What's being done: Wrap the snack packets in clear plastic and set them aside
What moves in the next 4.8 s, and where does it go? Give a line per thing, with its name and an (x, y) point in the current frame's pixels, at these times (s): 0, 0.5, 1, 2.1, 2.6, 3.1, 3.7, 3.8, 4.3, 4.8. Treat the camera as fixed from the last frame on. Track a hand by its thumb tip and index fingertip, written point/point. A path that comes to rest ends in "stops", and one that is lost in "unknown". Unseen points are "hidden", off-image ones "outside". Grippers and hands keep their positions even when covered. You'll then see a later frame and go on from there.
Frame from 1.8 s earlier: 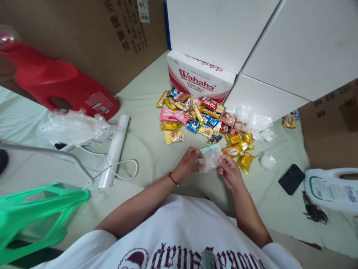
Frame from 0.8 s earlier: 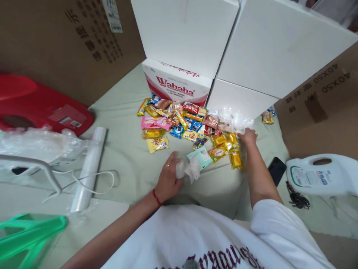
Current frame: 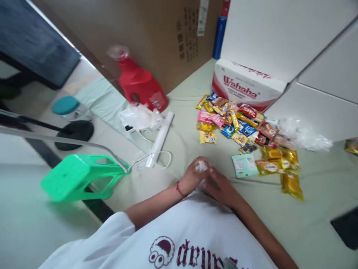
small crumpled clear plastic piece: (201, 167) (94, 156) hidden hidden hidden hidden hidden hidden hidden hidden
clear plastic wrap sheet: (141, 117) (141, 117) (147, 119) (187, 107) (252, 158) (253, 161) (236, 166) (239, 171) (229, 165) (228, 167)
left hand: (212, 171)/(210, 165) (106, 140)/(97, 131) (143, 115)/(137, 104) (149, 119)/(148, 121) (153, 117)/(148, 120) (133, 178)/(132, 183) (239, 167)/(233, 167) (240, 171)/(235, 170) (217, 155)/(211, 155) (217, 150)/(211, 153)
right hand: (205, 183)/(200, 170) (222, 185)/(216, 181) (202, 143)/(200, 142) (196, 106)/(195, 105) (263, 164)/(263, 164) (261, 173)/(263, 171) (244, 179)/(242, 174) (240, 179)/(242, 172) (250, 172)/(248, 174) (259, 172)/(258, 177)

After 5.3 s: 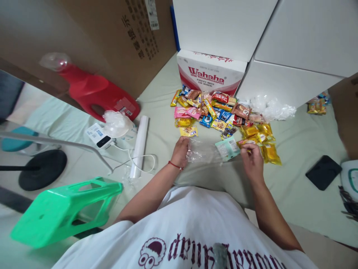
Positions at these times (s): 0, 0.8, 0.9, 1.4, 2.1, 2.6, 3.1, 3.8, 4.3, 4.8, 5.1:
clear plastic wrap sheet: (208, 152) (203, 152) (203, 155) (204, 161) (198, 165) (197, 162) (193, 177) (210, 184) (212, 170) (205, 170) (205, 170)
mint green snack packet: (228, 149) (228, 149) (228, 149) (228, 149) (228, 149) (228, 149) (228, 149) (228, 149) (228, 149) (228, 150) (261, 127)
left hand: (193, 137)/(189, 141) (202, 150)/(197, 155) (206, 155)/(199, 156) (190, 152)/(186, 154) (199, 146)/(191, 145) (182, 147)/(179, 153) (176, 147)/(175, 153) (204, 164)/(207, 158) (199, 162)/(202, 151) (192, 163)/(197, 152) (202, 156)/(206, 146)
right hand: (235, 152)/(239, 147) (214, 158)/(215, 160) (219, 156)/(219, 158) (236, 168)/(237, 169) (208, 173)/(203, 175) (240, 186)/(235, 186) (223, 175)/(216, 174) (230, 163)/(230, 159) (233, 147)/(229, 139) (239, 145)/(238, 145) (271, 131)/(270, 132)

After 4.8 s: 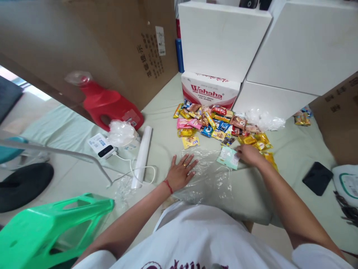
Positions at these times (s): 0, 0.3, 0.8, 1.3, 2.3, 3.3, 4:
clear plastic wrap sheet: (209, 176) (209, 176) (209, 176) (209, 176) (209, 176) (212, 178) (208, 158)
mint green snack packet: (229, 158) (258, 135) (211, 166) stops
pale yellow snack packet: (190, 141) (190, 141) (190, 141) (191, 137) (208, 164) (212, 166) (212, 166)
left hand: (194, 171)/(199, 161) (204, 164)/(207, 155) (195, 161)/(200, 152) (195, 161)/(199, 152) (181, 180)/(189, 170) (185, 192)/(189, 192) (179, 148)/(181, 144)
right hand: (238, 153)/(237, 154) (266, 138)/(265, 139) (214, 152)/(215, 153) (194, 140)/(195, 134) (219, 169)/(211, 161) (226, 200)/(221, 189) (232, 157)/(233, 158)

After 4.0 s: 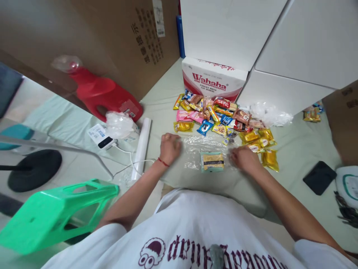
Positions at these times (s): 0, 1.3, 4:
clear plastic wrap sheet: (207, 155) (203, 164) (305, 108)
mint green snack packet: (212, 162) (208, 165) (304, 109)
left hand: (179, 142)/(180, 138) (184, 152)/(184, 151) (184, 164)/(186, 163)
right hand: (232, 153)/(234, 155) (215, 176)/(205, 171) (297, 105)/(292, 108)

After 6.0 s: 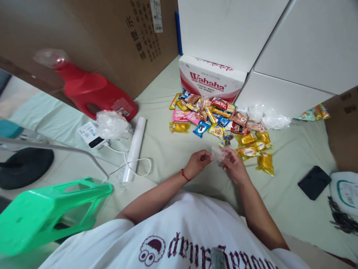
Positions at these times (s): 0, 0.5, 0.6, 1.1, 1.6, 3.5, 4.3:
clear plastic wrap sheet: (218, 155) (204, 150) (206, 153) (203, 158) (216, 156) (216, 189) (206, 201)
left hand: (214, 158)/(210, 159) (204, 156)/(200, 155) (205, 158)/(202, 158) (201, 144)/(198, 153) (215, 154)/(211, 156) (197, 137)/(195, 143) (207, 164)/(201, 166)
right hand: (223, 156)/(224, 152) (229, 148)/(224, 154) (218, 151)/(218, 153) (220, 154)/(222, 157) (215, 157)/(215, 157) (232, 198)/(225, 192) (204, 169)/(207, 172)

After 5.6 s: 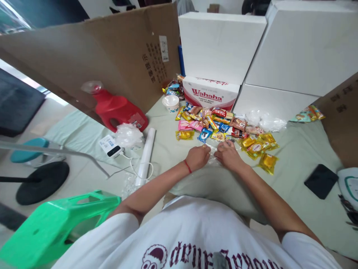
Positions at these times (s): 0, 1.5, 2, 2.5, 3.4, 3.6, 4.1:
red and white snack packet: (219, 113) (222, 106) (209, 161) (210, 161) (210, 161) (210, 161) (213, 161)
left hand: (206, 155)/(209, 157) (201, 158)/(202, 147) (199, 156)/(202, 147) (200, 156)/(202, 147) (192, 153)/(191, 157) (190, 146)/(191, 144) (208, 163)/(213, 161)
right hand: (217, 156)/(217, 159) (225, 109)/(224, 105) (215, 154)/(216, 157) (236, 128)/(237, 122) (233, 159)/(233, 164) (230, 148)/(232, 150) (215, 143)/(214, 145)

